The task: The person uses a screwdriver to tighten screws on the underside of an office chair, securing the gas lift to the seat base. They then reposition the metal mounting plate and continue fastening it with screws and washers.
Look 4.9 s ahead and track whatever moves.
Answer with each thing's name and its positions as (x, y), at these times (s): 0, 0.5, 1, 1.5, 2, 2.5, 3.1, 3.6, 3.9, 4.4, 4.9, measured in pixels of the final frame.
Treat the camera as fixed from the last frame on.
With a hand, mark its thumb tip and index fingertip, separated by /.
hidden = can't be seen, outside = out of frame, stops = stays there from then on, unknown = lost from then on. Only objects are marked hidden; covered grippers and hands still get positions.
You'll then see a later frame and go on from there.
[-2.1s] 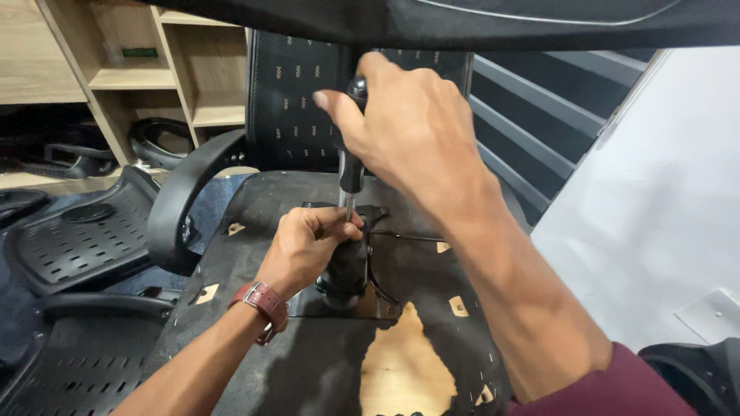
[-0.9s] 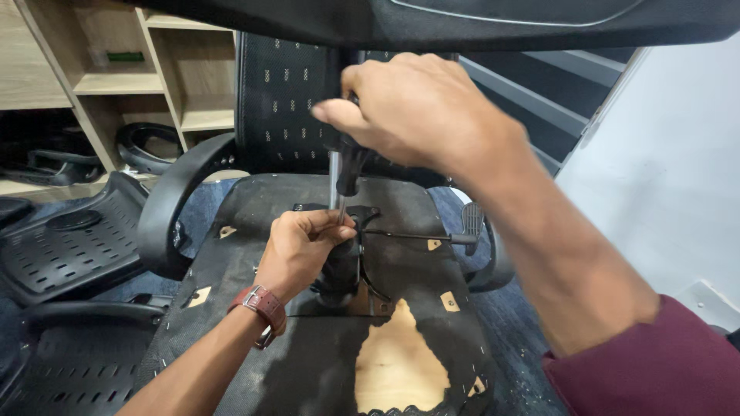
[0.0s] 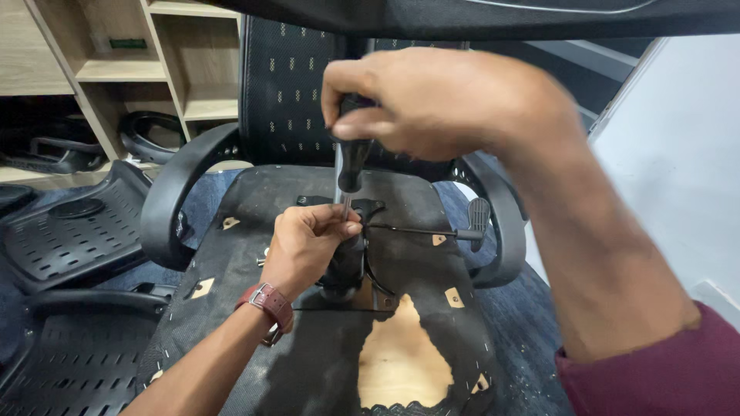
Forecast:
black-handled screwdriver: (351, 162) (352, 166) (349, 161) (346, 177) (335, 176) (343, 170) (351, 164) (342, 158) (305, 204) (296, 225) (305, 217)
left hand: (353, 228)/(356, 223) (356, 228)/(358, 220) (354, 229)/(356, 222) (357, 228)/(354, 218) (353, 220)/(349, 218) (353, 215)/(346, 220) (354, 227)/(340, 233) (331, 209)/(318, 213) (301, 234)/(284, 238) (290, 249)/(284, 245) (293, 255)/(285, 230)
right hand: (325, 135)/(336, 115) (343, 147)/(340, 135) (325, 128)/(338, 93) (334, 136)/(344, 122) (328, 146)/(325, 116) (337, 132)/(344, 103) (340, 127)/(357, 99) (329, 124)/(349, 102) (295, 194)/(310, 176) (285, 212)/(299, 197) (297, 193)/(312, 182)

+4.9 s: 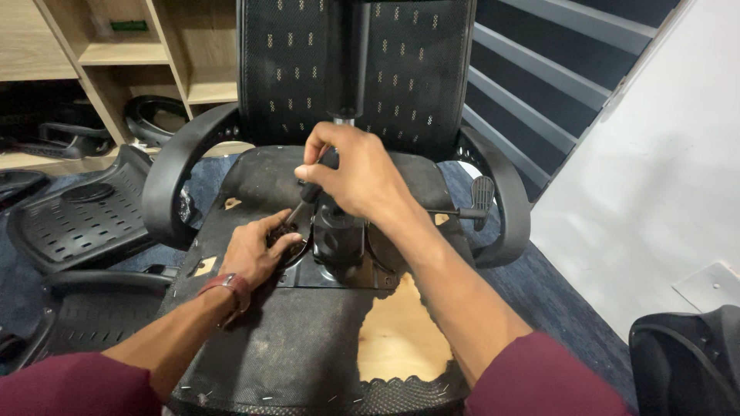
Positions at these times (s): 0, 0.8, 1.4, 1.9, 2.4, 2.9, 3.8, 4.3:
black-handled screwdriver: (309, 196) (319, 193) (357, 175) (393, 185) (430, 197) (455, 229) (436, 250) (439, 243)
left hand: (298, 236)/(290, 210) (290, 244)/(288, 238) (317, 260)/(295, 210) (368, 254)/(314, 230) (363, 248)/(317, 218) (363, 250)/(328, 229) (362, 252)/(328, 230) (363, 249)/(325, 236)
right hand: (299, 170)/(313, 159) (311, 168)/(331, 158) (369, 144)/(384, 147) (427, 163)/(438, 166) (467, 183)/(474, 188) (495, 217)/(503, 220) (436, 273)/(454, 258) (438, 259)/(453, 248)

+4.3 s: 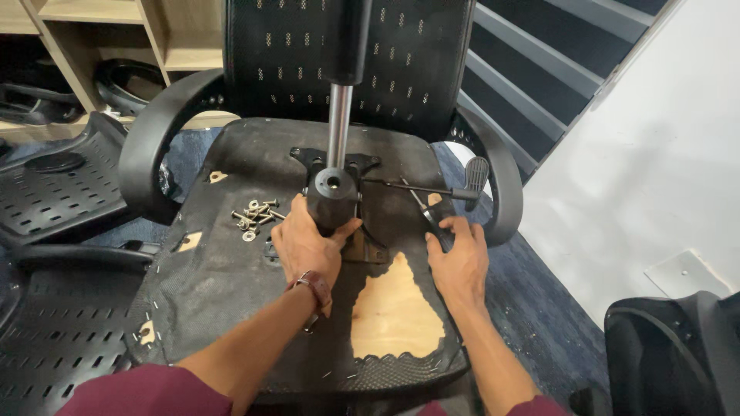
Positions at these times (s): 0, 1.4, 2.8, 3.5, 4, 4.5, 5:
bunch of metal screws and washers: (256, 217) (256, 217) (256, 217) (256, 217) (256, 217) (256, 217) (327, 291)
left hand: (357, 223)/(318, 209) (283, 220)/(270, 214) (270, 221)/(252, 224) (265, 218)/(260, 236) (365, 285)/(364, 279) (276, 220)/(286, 214) (269, 259)/(264, 249)
right hand: (431, 236)/(446, 225) (433, 225)/(443, 224) (378, 245)/(385, 247) (377, 248)/(385, 249) (385, 248)/(389, 249) (371, 256)/(376, 245) (308, 325)/(327, 258)

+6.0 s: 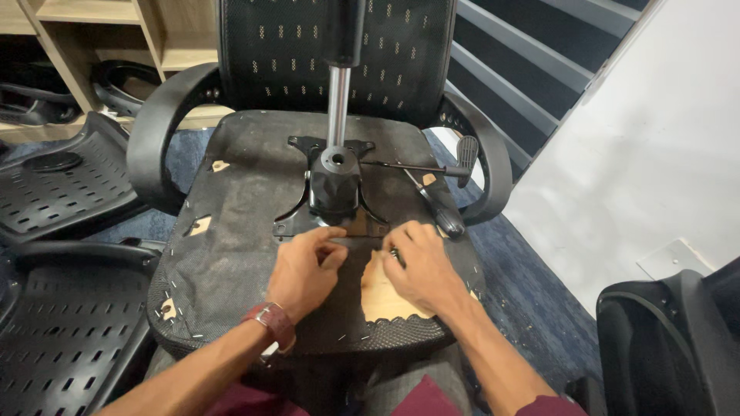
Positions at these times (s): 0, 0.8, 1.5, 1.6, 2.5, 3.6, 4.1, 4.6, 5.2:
black metal mounting plate with gas lift and lever: (335, 181) (340, 181) (340, 180) (339, 181) (336, 189) (325, 165) (327, 161) (312, 159) (302, 152)
left hand: (342, 253)/(343, 231) (314, 232)/(290, 208) (309, 239)/(288, 218) (307, 234)/(286, 215) (300, 215)/(288, 220) (282, 165)/(271, 151) (350, 168)/(310, 149) (322, 165)/(300, 135) (306, 163)/(295, 136)
right hand: (386, 258)/(388, 247) (382, 229)/(394, 213) (369, 241)/(388, 217) (369, 241)/(389, 219) (387, 229)/(388, 227) (385, 218)/(389, 225) (376, 244)/(375, 233) (380, 239)/(377, 234) (387, 232)/(386, 224)

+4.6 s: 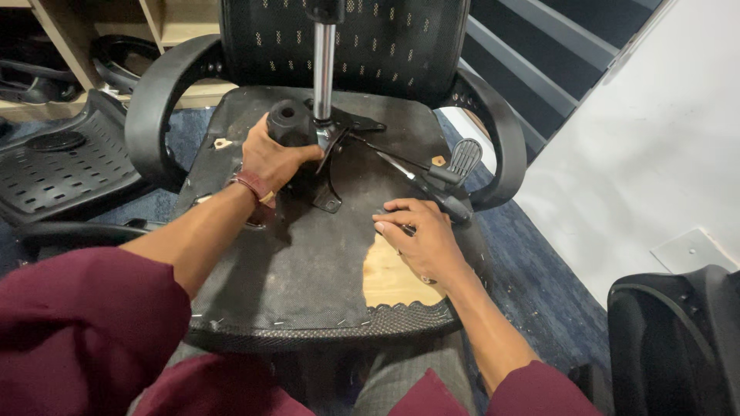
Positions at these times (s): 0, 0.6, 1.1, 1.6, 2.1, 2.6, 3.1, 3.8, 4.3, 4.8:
black metal mounting plate with gas lift and lever: (310, 143) (300, 136) (293, 130) stops
left hand: (320, 150)/(297, 117) (304, 147)/(293, 118) (293, 140)/(280, 106) (249, 151)/(229, 120) (221, 169)/(229, 143) (216, 160)/(228, 144) (208, 148)/(229, 146) (210, 152)/(228, 147) (213, 155)/(231, 148) (217, 152)/(231, 149)
right hand: (380, 229)/(377, 222) (388, 221)/(387, 213) (390, 220)/(390, 211) (374, 211)/(383, 205) (279, 227)/(331, 190) (217, 251)/(267, 199) (219, 238)/(260, 177) (143, 351)/(140, 280) (188, 250)/(240, 199) (254, 237)/(267, 199)

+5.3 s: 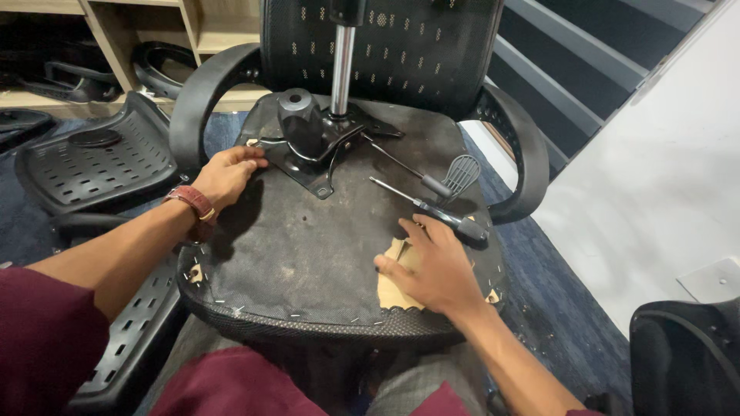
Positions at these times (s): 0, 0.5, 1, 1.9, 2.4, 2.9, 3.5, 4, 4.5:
black-handled screwdriver: (431, 210) (431, 210) (431, 210) (431, 210) (431, 210) (431, 210) (424, 203) (357, 217) (327, 220)
bunch of metal screws and washers: (411, 243) (399, 244) (396, 241) (417, 261) (357, 213) (343, 228) (326, 246) (329, 244) hidden
left hand: (252, 164)/(262, 154) (253, 168)/(261, 154) (251, 170)/(262, 155) (285, 187)/(287, 176) (301, 199)/(305, 194) (297, 184)/(309, 191) (328, 285)/(337, 212) (337, 294)/(333, 200) (345, 281)/(343, 209)
right hand: (382, 260)/(405, 223) (376, 244)/(399, 224) (374, 241)/(393, 232) (332, 230)/(344, 215) (349, 237)/(361, 214) (295, 216)/(295, 208) (425, 222)/(431, 196) (355, 232)/(368, 207) (350, 219)/(341, 187)

